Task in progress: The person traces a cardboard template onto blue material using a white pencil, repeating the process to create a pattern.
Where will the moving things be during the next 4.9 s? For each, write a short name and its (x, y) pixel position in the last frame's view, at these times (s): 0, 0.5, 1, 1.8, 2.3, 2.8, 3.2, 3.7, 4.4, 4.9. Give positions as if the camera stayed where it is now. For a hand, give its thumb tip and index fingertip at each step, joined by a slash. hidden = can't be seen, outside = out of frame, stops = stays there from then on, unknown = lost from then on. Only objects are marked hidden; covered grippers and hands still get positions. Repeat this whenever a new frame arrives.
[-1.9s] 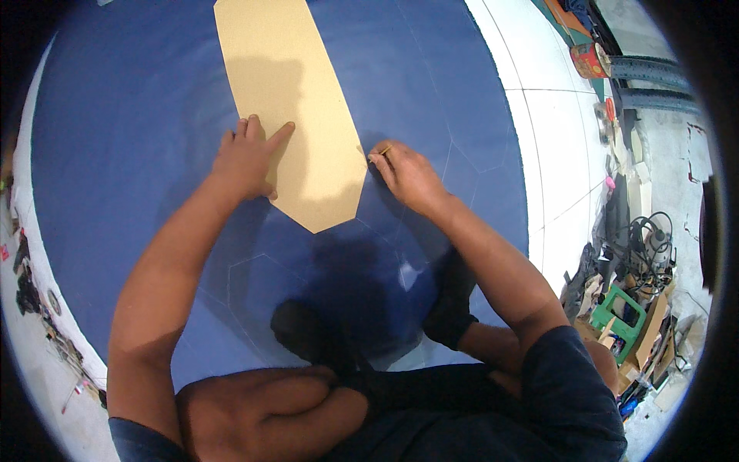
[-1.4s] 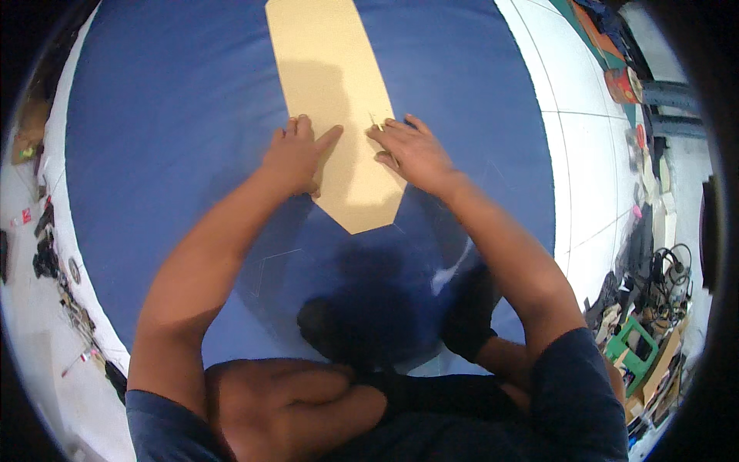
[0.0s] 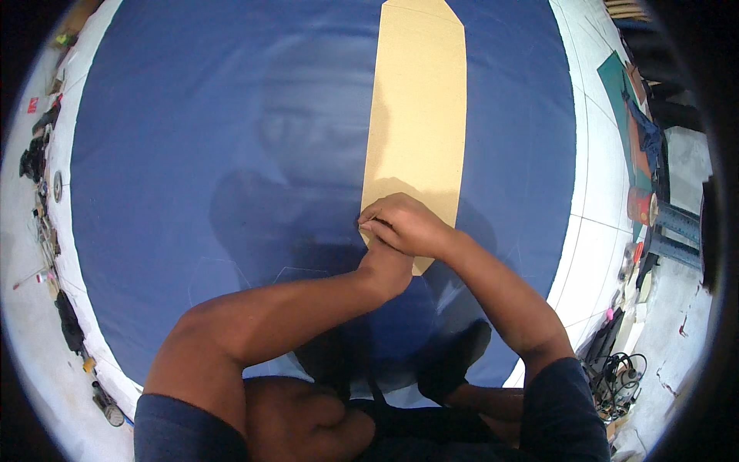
white pencil: (374, 219) (374, 160) (387, 57) (377, 58) (385, 1) outside outside outside (454, 1) (453, 5)
left hand: (403, 264)/(399, 248) (408, 253)/(412, 223) (409, 247)/(411, 226) (430, 154)/(424, 127) (432, 160)/(426, 133) (431, 165)/(425, 137) stops
right hand: (369, 227)/(365, 223) (370, 164)/(374, 161) (380, 65)/(384, 69) (374, 60)/(380, 63) (382, 1)/(388, 6) outside/(389, 4) outside outside outside/(447, 3) (449, 2)/(449, 4)

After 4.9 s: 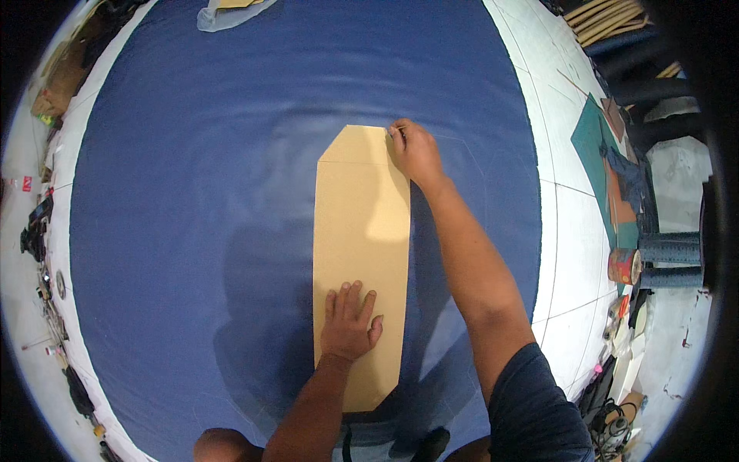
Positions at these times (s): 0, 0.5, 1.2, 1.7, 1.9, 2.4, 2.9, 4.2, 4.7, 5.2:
tan octagonal cardboard template: (361, 266) (361, 266) (350, 269) (275, 265) (274, 268) (267, 279) (274, 282) stops
white pencil: (400, 131) (420, 162) (442, 277) (444, 348) (430, 355) (328, 353) (348, 351) stops
left hand: (377, 319)/(370, 293) (372, 318)/(367, 292) (372, 312)/(361, 280) (259, 346)/(245, 304) (254, 371)/(238, 330) (273, 376)/(249, 338) (244, 362)/(232, 332) stops
right hand: (394, 129)/(395, 128) (414, 162)/(413, 159) (446, 278)/(439, 268) (441, 347)/(436, 337) (421, 358)/(420, 348) (316, 368)/(316, 348) (323, 362)/(328, 343) (317, 369)/(335, 343) stops

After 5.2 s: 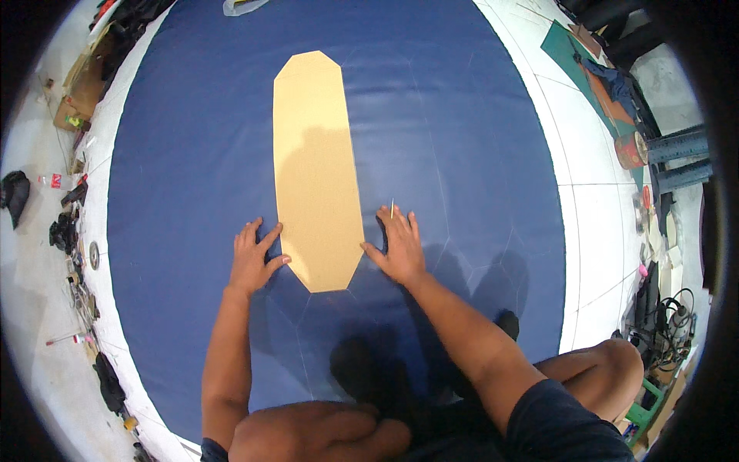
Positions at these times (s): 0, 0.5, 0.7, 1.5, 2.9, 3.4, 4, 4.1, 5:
white pencil: (391, 216) (389, 214) (408, 204) (395, 211) (399, 205) (327, 272) (321, 279) (321, 280) (304, 248)
left hand: (286, 261)/(277, 226) (284, 261)/(276, 227) (286, 259)/(279, 224) (286, 260)/(279, 225) (325, 232)/(319, 217) (325, 224)/(329, 216) (324, 219)/(332, 213) (325, 218)/(332, 213) (330, 215)/(332, 211)
right hand: (365, 245)/(381, 211) (367, 243)/(380, 211) (378, 231)/(393, 203) (366, 240)/(385, 203) (366, 237)/(388, 201) (326, 272)/(323, 271) (315, 286)/(316, 281) (316, 286)/(318, 281) (300, 254)/(300, 249)

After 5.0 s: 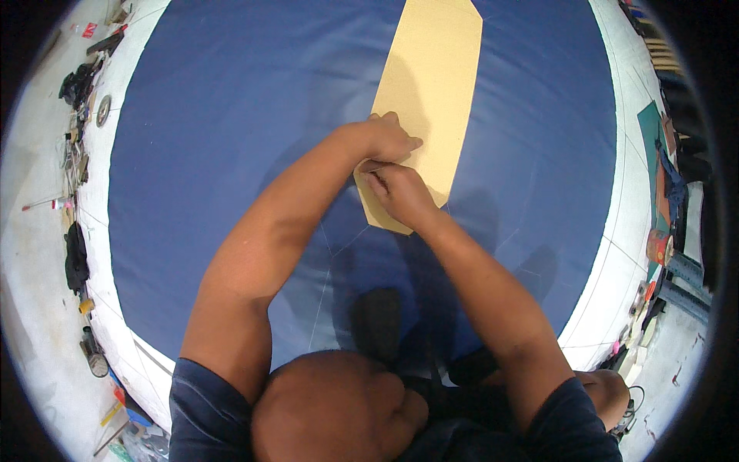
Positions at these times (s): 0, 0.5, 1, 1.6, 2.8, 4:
white pencil: (372, 172) (421, 232) (418, 231) (464, 187) (367, 171) (386, 29)
left hand: (406, 149)/(404, 145) (401, 208)/(399, 148) (395, 209)/(396, 147) (400, 209)/(399, 143) (425, 211)/(420, 176) (394, 188)/(397, 143)
right hand: (367, 177)/(365, 171) (419, 237)/(418, 230) (416, 233)/(416, 225) (460, 186)/(460, 182) (363, 175)/(358, 168) (382, 29)/(385, 31)

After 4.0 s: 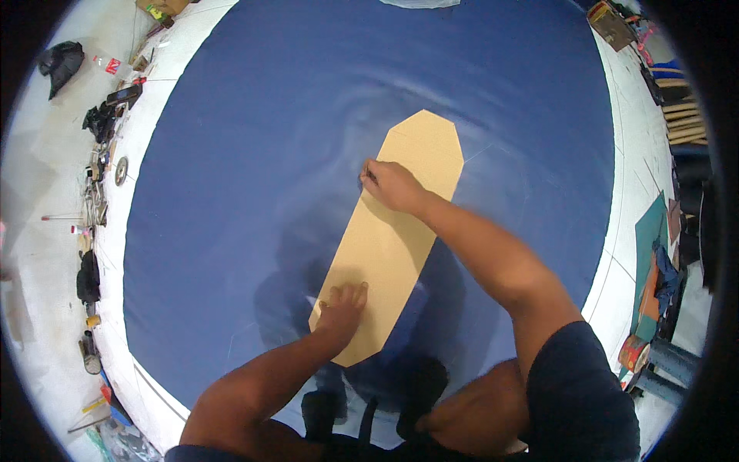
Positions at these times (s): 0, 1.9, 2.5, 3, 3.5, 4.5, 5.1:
white pencil: (369, 174) (401, 118) (425, 111) (439, 101) (453, 112) (463, 129) (476, 166)
left hand: (354, 321)/(364, 284) (425, 202)/(409, 182) (423, 204)/(408, 181) unknown
right hand: (364, 176)/(369, 174) (399, 120)/(401, 118) (420, 112)/(421, 110) (433, 104)/(435, 103) (448, 113)/(449, 111) (462, 131)/(464, 127) (472, 164)/(474, 161)

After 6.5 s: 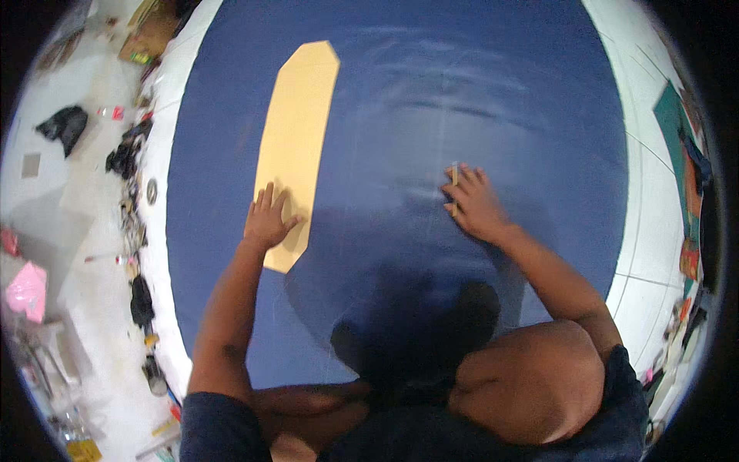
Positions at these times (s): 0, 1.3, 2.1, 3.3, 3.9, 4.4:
tan octagonal cardboard template: (293, 152) (320, 159) (320, 159) (291, 151) (340, 157) (348, 157)
white pencil: (455, 188) (352, 183) (354, 197) (503, 414) (426, 311) (390, 265)
left hand: (299, 221)/(284, 192) (265, 327)/(253, 333) (272, 314)/(256, 317) (270, 251)/(274, 209) (301, 240)/(301, 199) (290, 234)/(293, 196)
right hand: (450, 206)/(447, 187) (349, 201)/(338, 187) (346, 224)/(344, 197) (484, 411)/(493, 384) (428, 448)/(442, 432) (374, 261)/(388, 251)

